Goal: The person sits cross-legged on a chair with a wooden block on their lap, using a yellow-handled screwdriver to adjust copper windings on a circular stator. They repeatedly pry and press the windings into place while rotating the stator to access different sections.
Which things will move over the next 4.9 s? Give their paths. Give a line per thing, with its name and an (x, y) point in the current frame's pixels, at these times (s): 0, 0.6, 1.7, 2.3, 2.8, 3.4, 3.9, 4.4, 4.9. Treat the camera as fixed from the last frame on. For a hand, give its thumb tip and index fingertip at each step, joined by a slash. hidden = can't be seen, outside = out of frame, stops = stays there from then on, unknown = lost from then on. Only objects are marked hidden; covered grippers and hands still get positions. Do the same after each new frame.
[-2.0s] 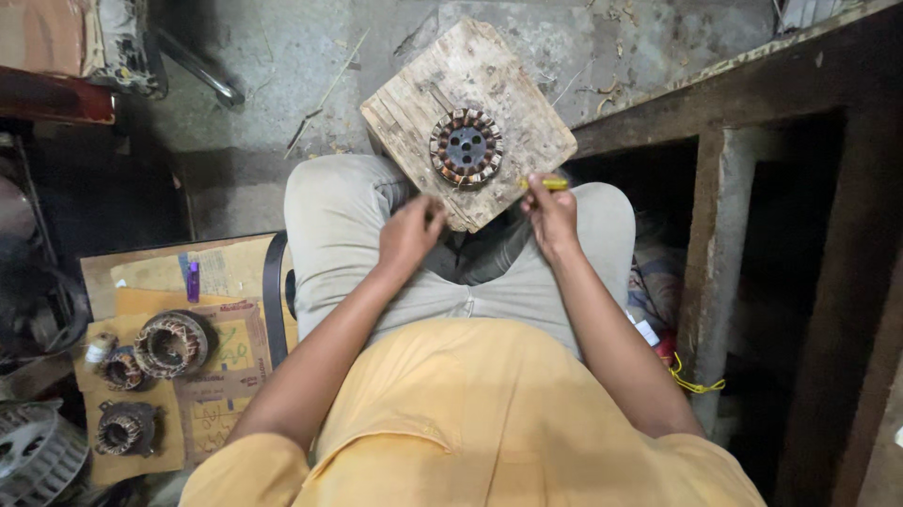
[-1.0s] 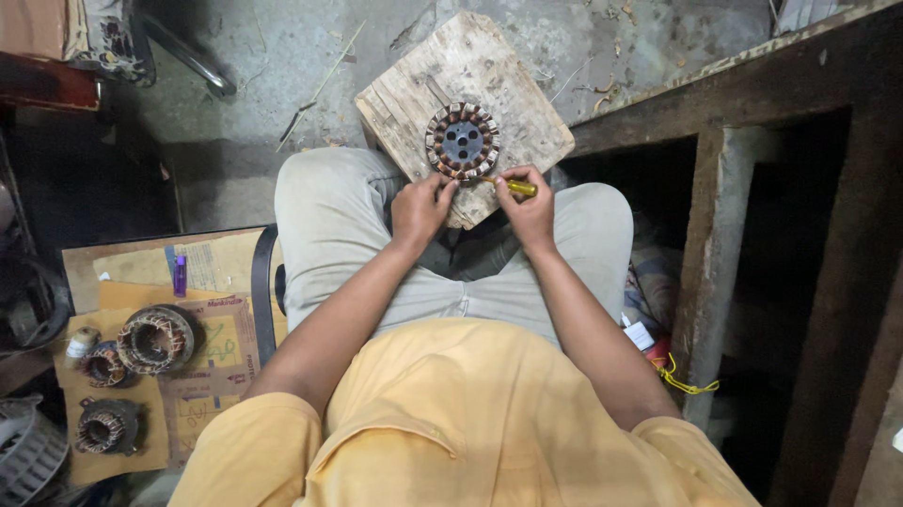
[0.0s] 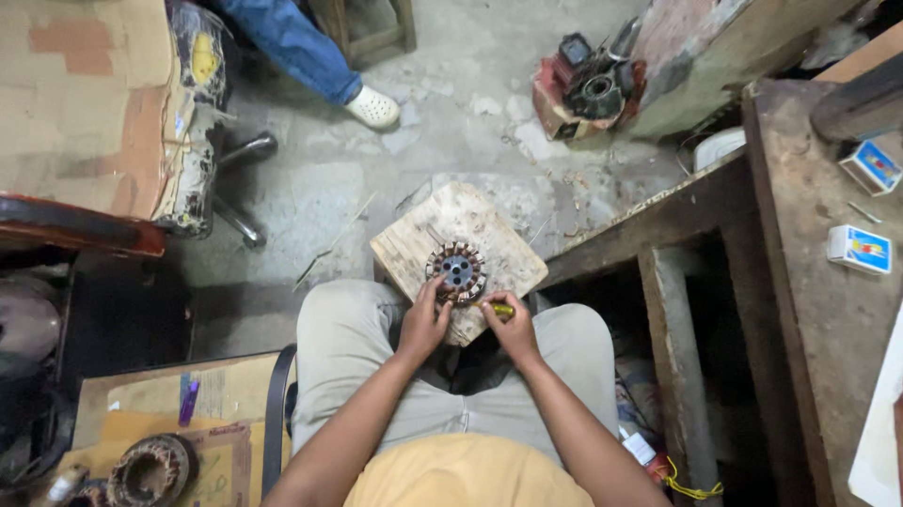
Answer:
yellow-handled screwdriver: (492, 307) (489, 305) (491, 303) (491, 304) (493, 302) (497, 301) (520, 290) (504, 294) (504, 298)
left hand: (450, 302)/(442, 272) (457, 311)/(458, 287) (456, 300)/(430, 263) (449, 313)/(422, 269) (455, 311)/(412, 271) (455, 320)/(413, 275) (455, 317)/(429, 280) (501, 461)/(503, 426) (517, 444)/(508, 414)
right hand: (484, 306)/(487, 302) (480, 307)/(483, 303) (481, 301)/(486, 296) (477, 303)/(480, 302) (480, 301)/(483, 300) (485, 295)/(487, 298) (525, 282)/(515, 287) (497, 292)/(492, 287) (495, 293)/(488, 289)

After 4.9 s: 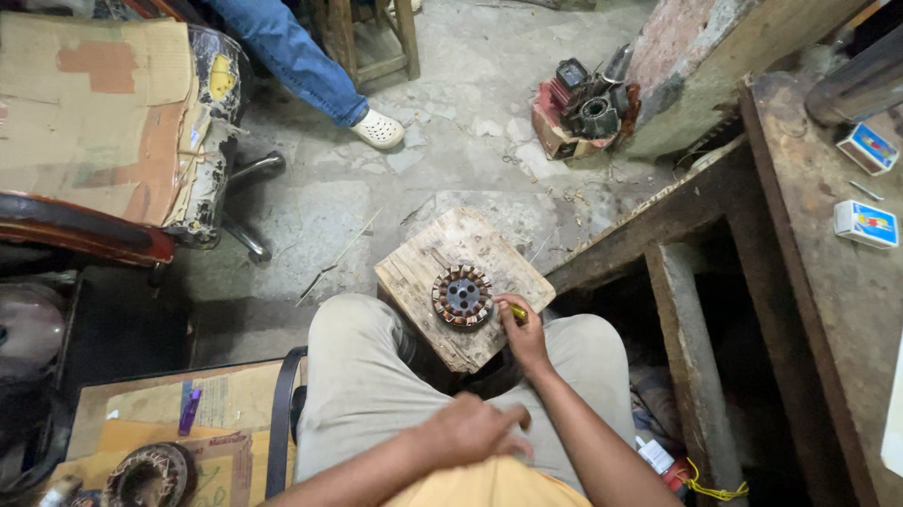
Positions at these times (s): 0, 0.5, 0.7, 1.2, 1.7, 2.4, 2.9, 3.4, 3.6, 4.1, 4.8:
copper-wound stator with dark hub: (463, 296) (463, 296) (458, 293) (457, 289) (455, 288) stops
yellow-handled screwdriver: (512, 308) (502, 300) (507, 296) (505, 289) (486, 286) (481, 287) (474, 283) stops
left hand: (531, 454)/(520, 425) (485, 360)/(474, 345) (458, 332)/(446, 300) (454, 320)/(449, 312) (460, 325)/(448, 310) (431, 285)/(433, 291) (434, 288)/(437, 289) (444, 296)/(447, 278) (436, 294)/(440, 271) (446, 301)/(449, 293) (458, 319)/(452, 295)
right hand: (502, 305)/(495, 301) (504, 299)/(498, 288) (508, 296)/(504, 289) (502, 301)/(507, 295) (498, 305)/(492, 288) (491, 304)/(494, 281) (455, 333)/(457, 325) (469, 304)/(466, 293) (467, 319)/(462, 309) (482, 300)/(477, 293) (478, 300)/(479, 289)

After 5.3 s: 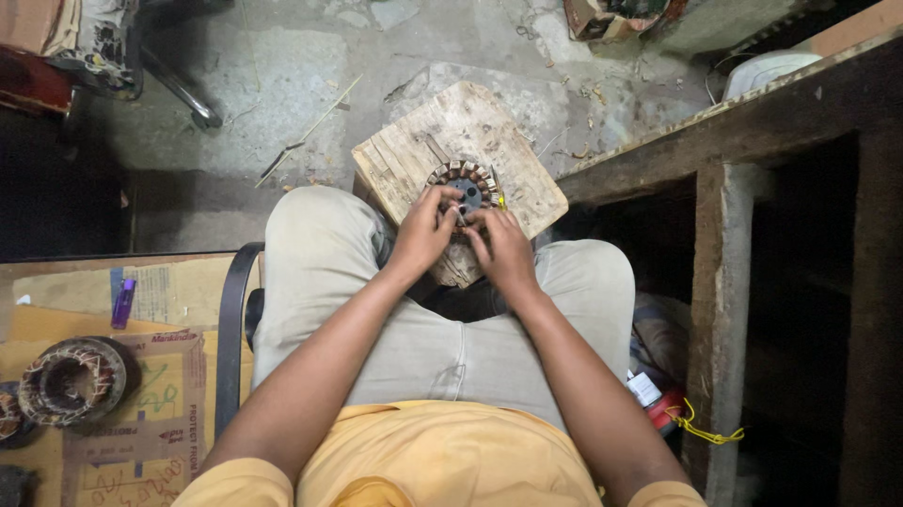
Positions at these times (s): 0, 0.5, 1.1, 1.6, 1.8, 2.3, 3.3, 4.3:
piece of white string: (461, 211) (467, 215) (474, 220) (462, 219) (470, 225) (488, 216) (482, 214) hidden
left hand: (453, 212)/(455, 196) (464, 226)/(470, 209) (471, 224)/(462, 220) (453, 201)/(453, 207) (463, 207)/(459, 207) (471, 242)/(470, 230) (461, 226)/(462, 212) (471, 228)/(469, 217)
right hand: (468, 233)/(473, 218) (474, 235)/(480, 227) (483, 219)/(486, 213) (466, 240)/(472, 230) (476, 234)/(477, 234) (498, 212)/(501, 234) (485, 222)/(492, 213) (475, 241)/(484, 223)

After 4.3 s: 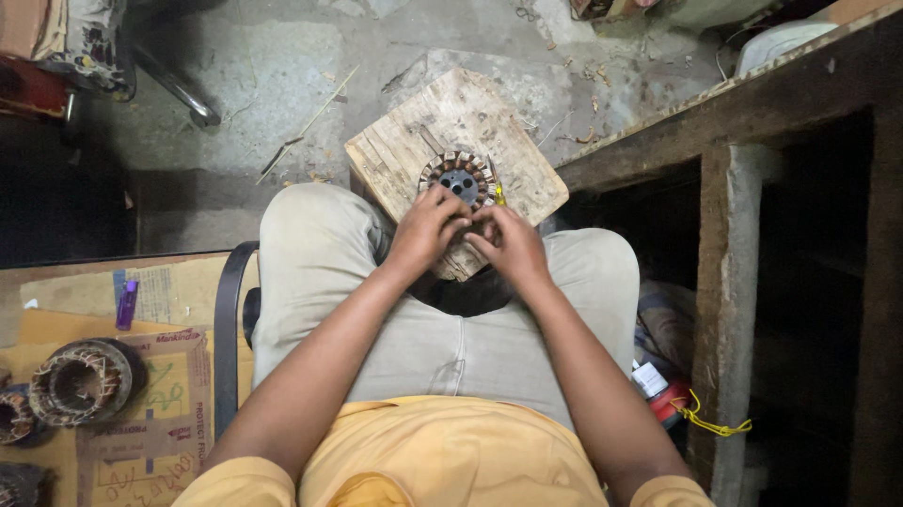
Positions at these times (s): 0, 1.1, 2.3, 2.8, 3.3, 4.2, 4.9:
piece of white string: hidden (480, 208) (485, 202) (484, 199) (484, 199) (479, 206) (451, 194)
left hand: (466, 223)/(464, 212) (467, 231)/(462, 206) (463, 232)/(459, 206) (464, 234)/(460, 207) (465, 231)/(461, 205) (464, 223)/(462, 213) (427, 170)/(400, 126)
right hand: (471, 236)/(480, 218) (492, 220)/(496, 212) (477, 224)/(475, 212) (496, 203)/(496, 196) (470, 230)/(471, 221) (491, 211)/(487, 208) (471, 230)/(470, 219)

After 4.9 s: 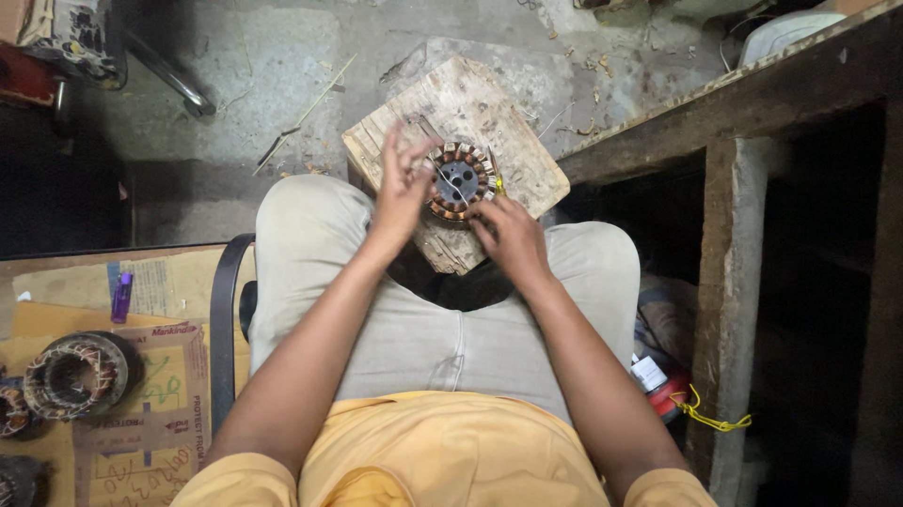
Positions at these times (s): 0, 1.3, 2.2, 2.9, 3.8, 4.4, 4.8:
piece of white string: (451, 187) (460, 217) (481, 195) (461, 200) (450, 176) (473, 205) (478, 218)
left hand: (427, 163)/(400, 119) (452, 237)/(442, 242) (471, 207)/(468, 196) (456, 178)/(443, 131) (471, 225)/(479, 198) (466, 206)/(464, 191) (465, 215)/(470, 200)
right hand: (472, 225)/(471, 213) (479, 222)/(477, 207) (501, 193)/(504, 186) (483, 207)/(486, 196) (493, 202)/(493, 197) (483, 221)/(477, 211) (476, 235)/(492, 245)

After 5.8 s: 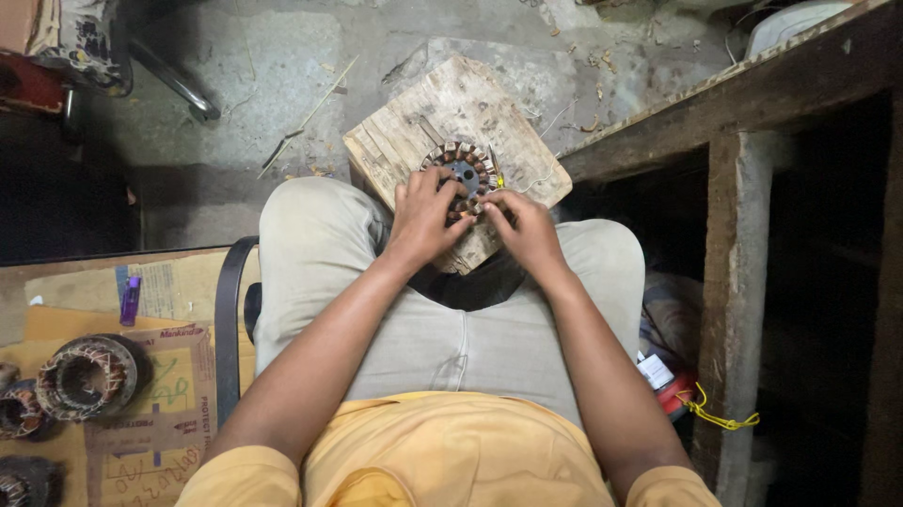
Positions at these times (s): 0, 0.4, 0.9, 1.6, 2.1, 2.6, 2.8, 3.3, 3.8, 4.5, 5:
yellow-handled screwdriver: (499, 180) (499, 180) (502, 188) (579, 200) (502, 244) (495, 235) (497, 234) (499, 234) (498, 230) (496, 228) (534, 193)
left hand: (471, 222)/(462, 189) (464, 236)/(465, 198) (468, 223)/(467, 215) (467, 231)/(462, 238) (473, 236)/(475, 240) (479, 235)/(483, 242) (479, 233)/(485, 235) (481, 236)/(484, 245) (481, 238)/(485, 246) (481, 238)/(488, 244) (485, 236)/(493, 241)
right hand: (485, 207)/(484, 197) (503, 200)/(503, 193) (503, 212)/(512, 193) (597, 211)/(587, 223) (500, 253)/(500, 246) (494, 251)/(497, 240) (496, 252)/(500, 241) (494, 252)/(500, 239) (496, 249)/(498, 235) (496, 252)/(500, 231) (583, 181)/(564, 205)

